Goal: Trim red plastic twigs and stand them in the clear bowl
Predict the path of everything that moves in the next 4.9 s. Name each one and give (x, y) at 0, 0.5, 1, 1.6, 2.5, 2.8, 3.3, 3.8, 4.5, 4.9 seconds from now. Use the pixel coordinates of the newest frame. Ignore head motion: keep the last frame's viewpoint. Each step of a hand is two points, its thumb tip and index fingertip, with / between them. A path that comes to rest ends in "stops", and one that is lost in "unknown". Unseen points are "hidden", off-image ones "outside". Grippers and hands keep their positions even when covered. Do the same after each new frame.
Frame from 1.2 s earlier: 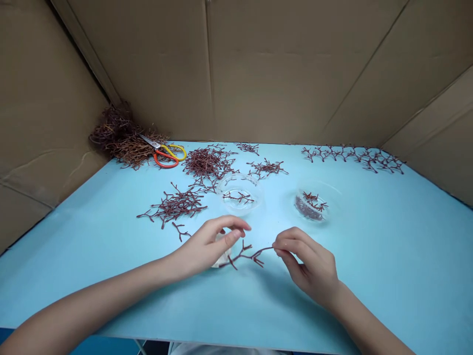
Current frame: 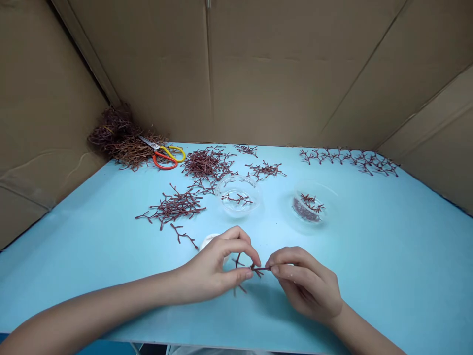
red branched plastic twig: (245, 268) (239, 272) (233, 258) (226, 256) (229, 263) (230, 264) (229, 263) (233, 256) stops
small red V-shaped twig piece: hidden hidden hidden (262, 230) (246, 249) (246, 250) (245, 250) (243, 250) (240, 250) (243, 245)
left hand: (249, 269)/(258, 272) (244, 260)/(247, 271) (235, 246)/(239, 259) (230, 241)/(227, 251) (232, 250)/(230, 258) (232, 251)/(229, 259) (232, 249)/(228, 257) (232, 251)/(231, 260) (231, 251)/(231, 261) (233, 247)/(231, 256)
right hand: (280, 265)/(269, 276) (301, 207)/(293, 207) (300, 194)/(304, 198) (269, 222)/(273, 233) (252, 248)/(251, 257) (253, 249)/(250, 256) (250, 251)/(248, 260) (249, 250)/(245, 258) (244, 246)/(241, 257) (247, 247)/(244, 249)

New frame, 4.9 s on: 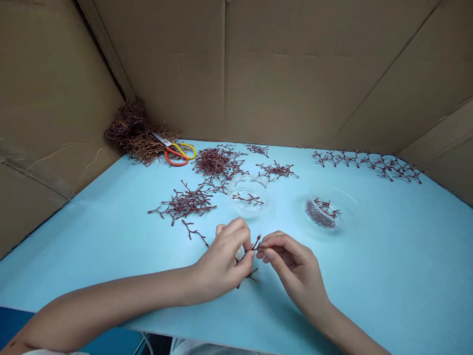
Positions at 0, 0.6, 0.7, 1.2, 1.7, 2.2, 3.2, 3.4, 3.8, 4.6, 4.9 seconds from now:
red branched plastic twig: (248, 258) (250, 274) (250, 273) (250, 269) (250, 271) (250, 269) (252, 260) (259, 272) (289, 322) (388, 269) (404, 185)
small red V-shaped twig piece: (259, 248) (263, 255) (262, 257) (258, 261) (258, 260) (257, 262) (260, 243) (267, 249) (295, 280) (391, 267) hidden
left hand: (247, 248)/(246, 257) (254, 257)/(249, 262) (253, 257)/(248, 264) (249, 260)/(246, 266) (250, 261)/(246, 269) (244, 265)/(246, 274) (261, 244)/(249, 248) (272, 252)/(253, 250) (310, 291)/(275, 277) (384, 243)/(399, 240) (371, 188)/(368, 183)
right hand: (263, 249)/(259, 251) (266, 257)/(268, 266) (266, 259)/(268, 270) (266, 264)/(264, 277) (265, 263)/(262, 274) (263, 267)/(260, 278) (312, 247)/(316, 256) (312, 271)/(312, 282) (358, 319)/(341, 311) (381, 290)/(358, 293) (396, 196)/(390, 200)

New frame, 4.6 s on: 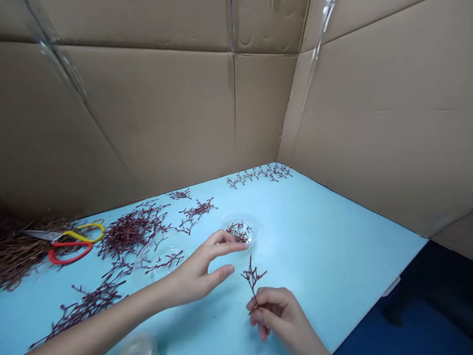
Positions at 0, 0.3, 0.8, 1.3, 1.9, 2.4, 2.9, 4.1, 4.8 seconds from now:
red branched plastic twig: (253, 282) (272, 189) (266, 179) (262, 178) (262, 177) hidden hidden hidden hidden
left hand: (235, 266)/(248, 254) (253, 201)/(253, 197) (254, 180)/(252, 176) unknown
right hand: (248, 310)/(251, 317) (273, 198)/(273, 201) (266, 184)/(267, 183) (263, 183)/(265, 182) (267, 177)/(268, 174) (273, 178)/(274, 177) (274, 210)/(284, 193) (240, 260)/(237, 261) (184, 256)/(179, 255)

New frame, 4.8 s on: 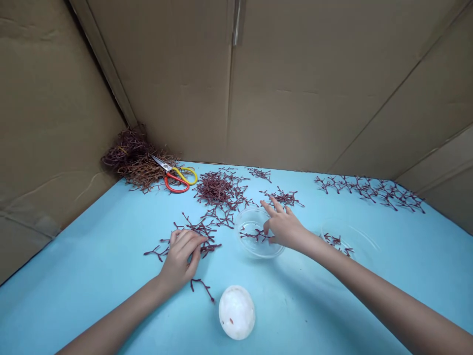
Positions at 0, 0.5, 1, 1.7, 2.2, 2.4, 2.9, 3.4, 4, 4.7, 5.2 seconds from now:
red branched plastic twig: (256, 235) (255, 226) (274, 269) (261, 244) (258, 233) (264, 239) (268, 251) (271, 251) (272, 269) (283, 281) (287, 288)
bunch of small red twig pieces: hidden hidden hidden (338, 244) (347, 239) (325, 266) (287, 298) stops
small red V-shaped twig piece: hidden hidden hidden hidden hidden hidden hidden (297, 278) (297, 286) (296, 302) (298, 310)
left hand: (197, 243)/(207, 242) (199, 240)/(207, 233) (280, 296)/(283, 295) (269, 265)/(265, 269) (261, 253)/(257, 256) (266, 263)/(262, 264) (272, 272)/(265, 278) (271, 273)/(265, 280) (274, 284)/(273, 296) (284, 302)/(276, 312) (295, 304)/(276, 312)
right hand: (272, 242)/(266, 237) (276, 224)/(273, 229) (282, 299)/(285, 291) (321, 239)/(320, 235) (339, 234)/(337, 237) (322, 259)/(318, 260) (300, 274)/(287, 274) (302, 278)/(295, 282) (300, 277)/(295, 286) (300, 290)/(296, 302) (304, 299)/(300, 312)

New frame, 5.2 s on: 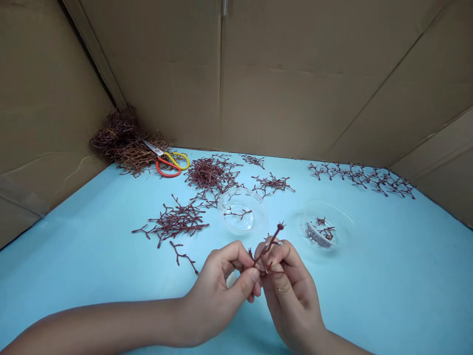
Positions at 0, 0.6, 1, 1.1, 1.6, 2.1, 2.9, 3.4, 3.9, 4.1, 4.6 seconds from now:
red branched plastic twig: (262, 253) (259, 247) (255, 241) (254, 239) (254, 240) (256, 241) (259, 243) (259, 243) (259, 243) (260, 244) (253, 239)
small red V-shaped twig piece: (268, 268) (264, 266) (257, 257) (255, 255) (260, 255) (256, 255) (260, 253) (257, 252) (257, 255) (259, 257) (255, 255)
left hand: (265, 264)/(250, 275) (263, 263)/(244, 272) (257, 255)/(238, 265) (257, 254)/(238, 263) (250, 255)/(237, 263) (250, 255)/(239, 265) (245, 256)/(236, 268) (245, 256)/(237, 267) (246, 255)/(237, 267) (247, 257)/(238, 268) (248, 253)/(238, 265)
right hand: (274, 258)/(270, 271) (273, 263)/(265, 270) (269, 256)/(258, 254) (279, 260)/(259, 248) (264, 255)/(259, 257) (263, 262)/(257, 256) (263, 258)/(258, 258) (267, 259)/(258, 255) (263, 257)/(262, 259) (263, 257)/(263, 266) (259, 258)/(258, 264)

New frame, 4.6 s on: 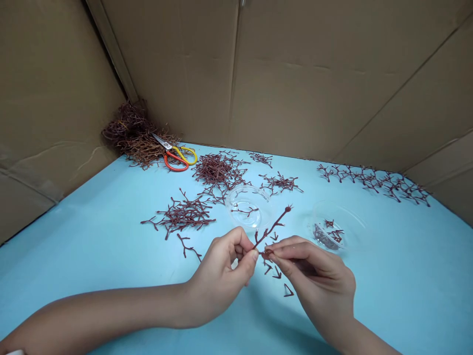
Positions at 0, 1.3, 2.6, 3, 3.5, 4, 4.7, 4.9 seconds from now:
red branched plastic twig: (265, 237) (267, 243) (270, 259) (258, 242) (256, 244) (260, 252) (262, 260) (263, 261)
small red V-shaped twig piece: hidden (279, 276) (279, 276) (279, 273) (282, 274) (281, 259) (272, 268) (270, 269)
left hand: (260, 250)/(248, 261) (254, 249)/(249, 257) (269, 270)/(266, 274) (253, 246)/(254, 254) (254, 251)/(253, 256) (257, 261)/(256, 267) (263, 270)/(258, 274) (265, 272)/(258, 274)
right hand: (271, 255)/(271, 261) (298, 221)/(298, 215) (308, 252)/(308, 259) (279, 271)/(272, 266) (290, 279)/(287, 290) (289, 269)/(277, 255) (281, 274)/(282, 278) (279, 275)/(278, 279)

